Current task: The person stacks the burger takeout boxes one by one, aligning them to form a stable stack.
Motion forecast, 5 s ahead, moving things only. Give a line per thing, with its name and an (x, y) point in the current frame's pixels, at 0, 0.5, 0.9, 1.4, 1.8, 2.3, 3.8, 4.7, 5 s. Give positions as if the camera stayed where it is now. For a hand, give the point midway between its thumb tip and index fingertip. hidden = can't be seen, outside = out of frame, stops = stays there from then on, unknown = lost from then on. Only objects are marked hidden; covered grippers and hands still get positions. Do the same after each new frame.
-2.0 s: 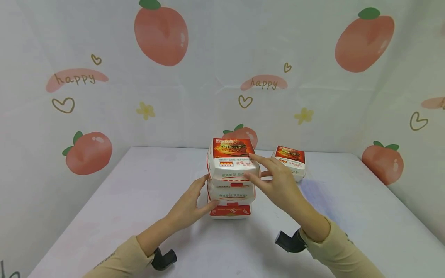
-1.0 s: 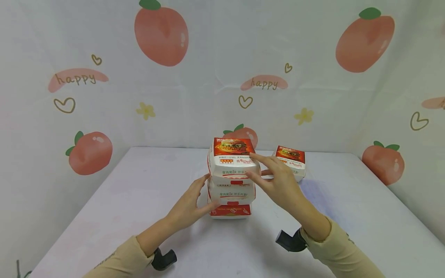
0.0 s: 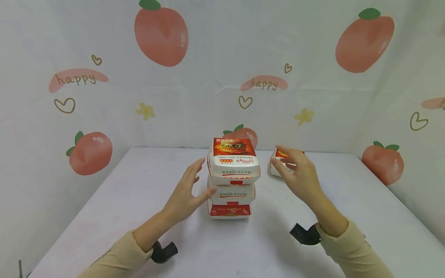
right hand: (274, 155) (292, 152) (303, 156) (301, 162) stops

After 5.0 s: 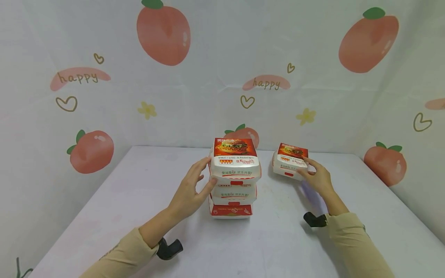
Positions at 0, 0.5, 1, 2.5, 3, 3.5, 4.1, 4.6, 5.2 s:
red and white burger box: (291, 161) (288, 156) (287, 153) (286, 135) (283, 128) (277, 125) (260, 128) (248, 131) (239, 135)
right hand: (301, 164) (299, 160) (298, 156) (300, 138) (298, 132) (294, 129) (277, 131) (265, 133) (256, 136)

